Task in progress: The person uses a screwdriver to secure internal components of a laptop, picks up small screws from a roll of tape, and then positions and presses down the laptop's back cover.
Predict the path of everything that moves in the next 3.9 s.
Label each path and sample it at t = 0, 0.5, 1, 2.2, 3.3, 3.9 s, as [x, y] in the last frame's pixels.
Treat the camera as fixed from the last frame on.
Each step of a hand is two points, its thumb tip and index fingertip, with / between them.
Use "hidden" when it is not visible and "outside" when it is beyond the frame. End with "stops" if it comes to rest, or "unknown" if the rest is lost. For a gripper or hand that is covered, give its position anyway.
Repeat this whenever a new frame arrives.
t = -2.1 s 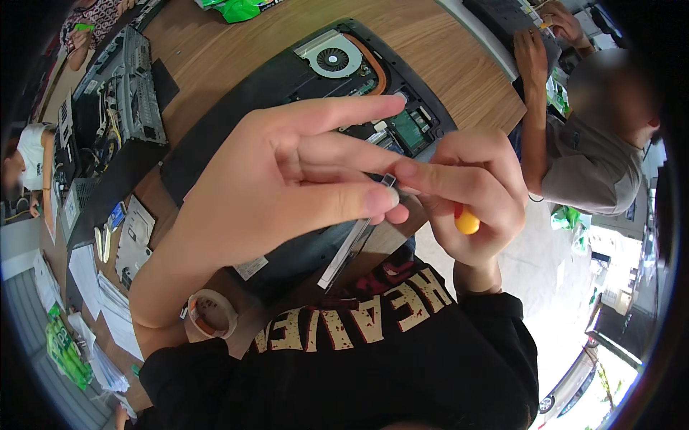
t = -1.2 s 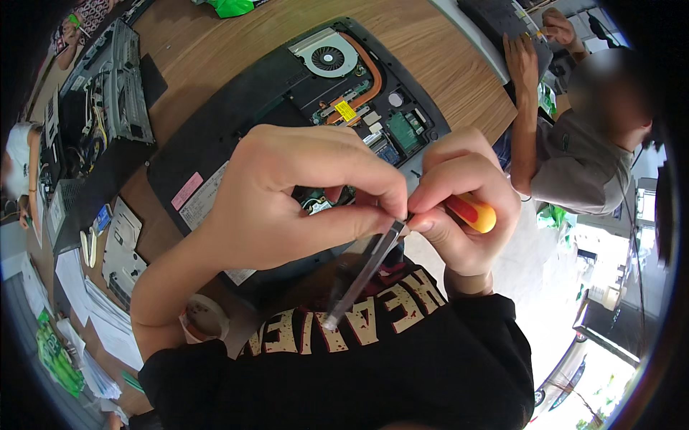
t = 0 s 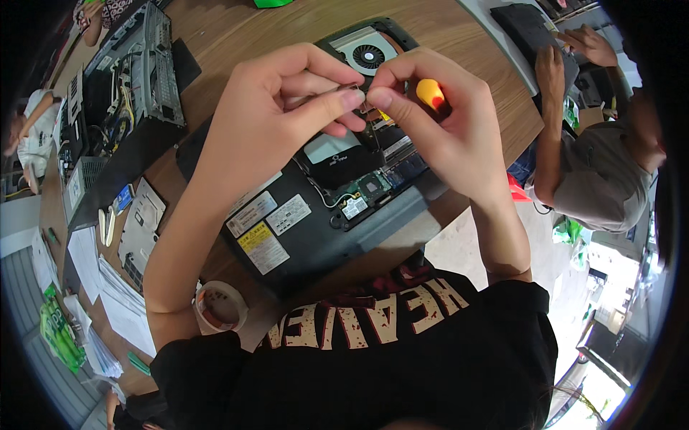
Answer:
yellow and red handled screwdriver: [431, 96] [436, 65] [449, 37] [395, 53] [390, 64] [380, 69]
metal drive bracket with black pull tab: [336, 148] [318, 135] [320, 134] [312, 138] hidden [313, 139]
left hand: [351, 99]/[354, 84] [328, 84]/[330, 79] [319, 96]/[318, 87] [317, 96]/[310, 93] unknown
right hand: [380, 99]/[385, 90] [390, 66]/[386, 53] [421, 33]/[409, 25] outside/[422, 14] [412, 10]/[404, 28] [406, 15]/[401, 27]

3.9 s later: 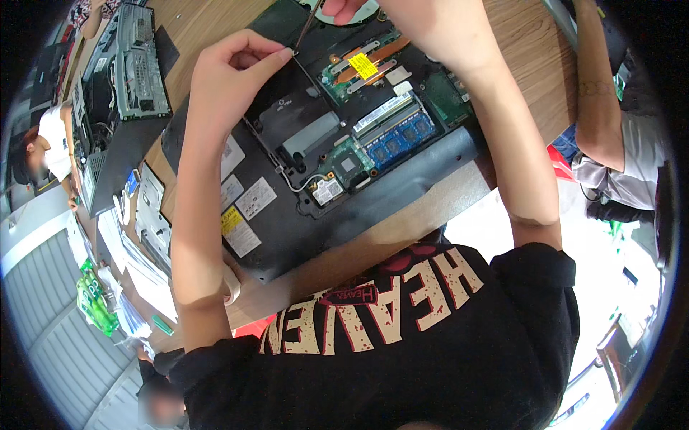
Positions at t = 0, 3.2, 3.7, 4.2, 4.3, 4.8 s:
metal drive bracket with black pull tab: [289, 107] [301, 84] stops

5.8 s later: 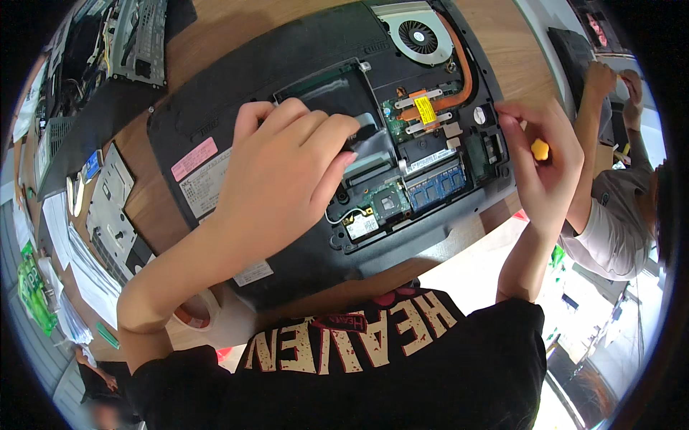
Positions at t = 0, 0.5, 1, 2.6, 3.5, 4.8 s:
yellow and red handled screwdriver: [539, 149] [544, 116] [409, 11] [522, 54] [475, 259] [532, 226]
metal drive bracket with black pull tab: [355, 127] [201, 93] [203, 123] [295, 153] hidden hidden
left hand: [341, 158]/[346, 132] [190, 120]/[188, 87] [184, 154]/[185, 125] [286, 178]/[292, 143] [394, 276]/[418, 271] [216, 296]/[200, 284]
right hand: [503, 118]/[505, 107] [600, 172]/[549, 103] outside [573, 20]/[552, 38] [473, 254]/[472, 255] [576, 192]/[541, 213]

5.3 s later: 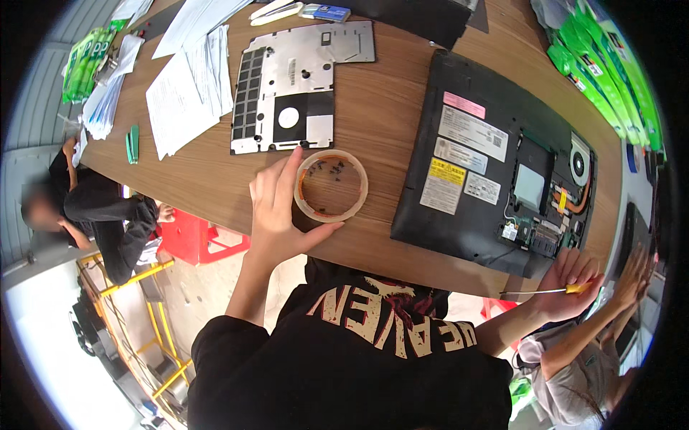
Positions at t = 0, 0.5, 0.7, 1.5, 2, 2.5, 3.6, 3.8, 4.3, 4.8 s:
yellow and red handled screwdriver: [566, 289] [559, 280] [558, 280] [550, 283] [547, 297] [551, 312] [554, 310] [553, 312] [553, 325] [559, 312]
black laptop back cover with silver underside: [293, 86] [293, 86] [293, 86] [293, 86] [293, 86] [293, 86] [290, 76] [286, 75] [230, 34] [473, 113]
left hand: [334, 219]/[299, 150] [329, 215]/[298, 151] [325, 218]/[291, 159] [340, 218]/[316, 157] [333, 222]/[311, 162] [324, 227]/[311, 155] [273, 150]/[282, 113] [247, 143]/[244, 110] [114, 102]/[130, 89] [380, 55]/[402, 63]
right hand: [604, 276]/[582, 286] [598, 263]/[576, 275] unknown

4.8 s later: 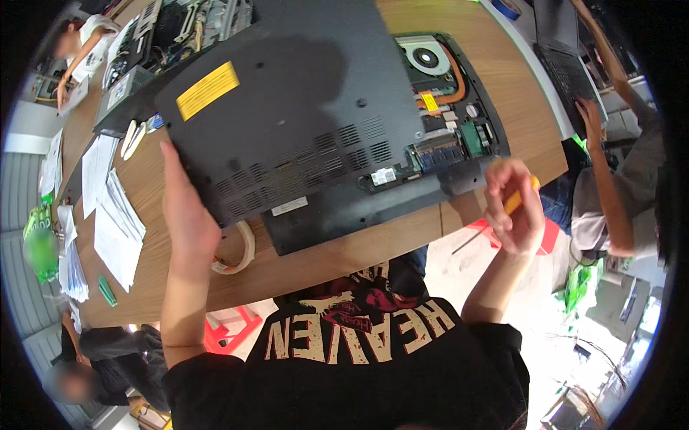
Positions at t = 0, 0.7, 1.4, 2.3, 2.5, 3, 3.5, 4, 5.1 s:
yellow and red handled screwdriver: [506, 210] [522, 141] [521, 139] [512, 136] [508, 142] [533, 152] [529, 253] [516, 178] [501, 181]
black laptop back cover with silver underside: [293, 107] [425, 114] [417, 113] [408, 114] [408, 115] [429, 112] [414, 116] [429, 114] [428, 119]
left hand: [166, 146]/[198, 128] [331, 119]/[336, 100] [346, 169]/[370, 147] [340, 172]/[360, 152] [347, 164]/[358, 150] [409, 149]/[417, 116] [429, 134]/[429, 75] [425, 136]/[428, 76] [404, 127]/[418, 78]
right hand: [531, 172]/[503, 175] [506, 129]/[502, 140] [503, 129]/[500, 135] [495, 125]/[497, 119] [491, 129]/[491, 118] [518, 140]/[520, 124] [522, 235]/[520, 229] [510, 172]/[511, 148] [498, 181]/[494, 146]

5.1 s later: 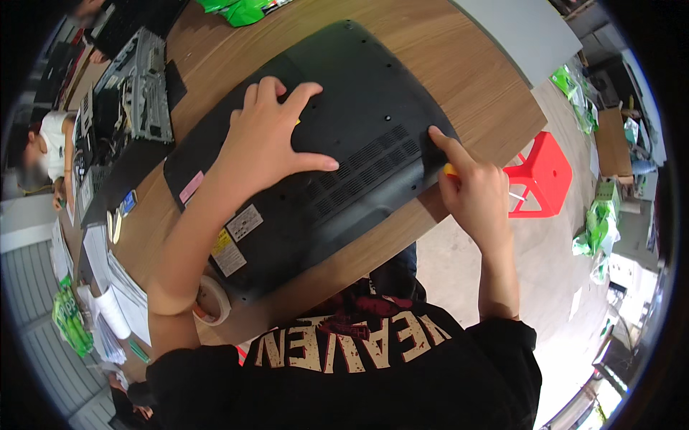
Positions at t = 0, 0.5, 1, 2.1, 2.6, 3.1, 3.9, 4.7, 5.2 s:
yellow and red handled screwdriver: [454, 173] [469, 181] [503, 138] [367, 97] [371, 84] [380, 98] [326, 75] [349, 84] [335, 81]
black laptop back cover with silver underside: [350, 129] [339, 120] [130, 154] [120, 264] [120, 264] [137, 248] [126, 262] stops
left hand: [320, 153]/[318, 92] [308, 117]/[292, 47] [65, 172]/[52, 160] [105, 291]/[106, 277] [107, 293]/[108, 280] [127, 286]/[125, 274] [118, 293]/[117, 282] stops
right hand: [452, 173]/[435, 135] [458, 174]/[449, 136] [586, 103]/[526, 114] [349, 60]/[369, 76] [352, 61]/[367, 58] [378, 53]/[356, 57] [342, 42]/[322, 47] [383, 46]/[353, 40] [366, 66]/[329, 36]

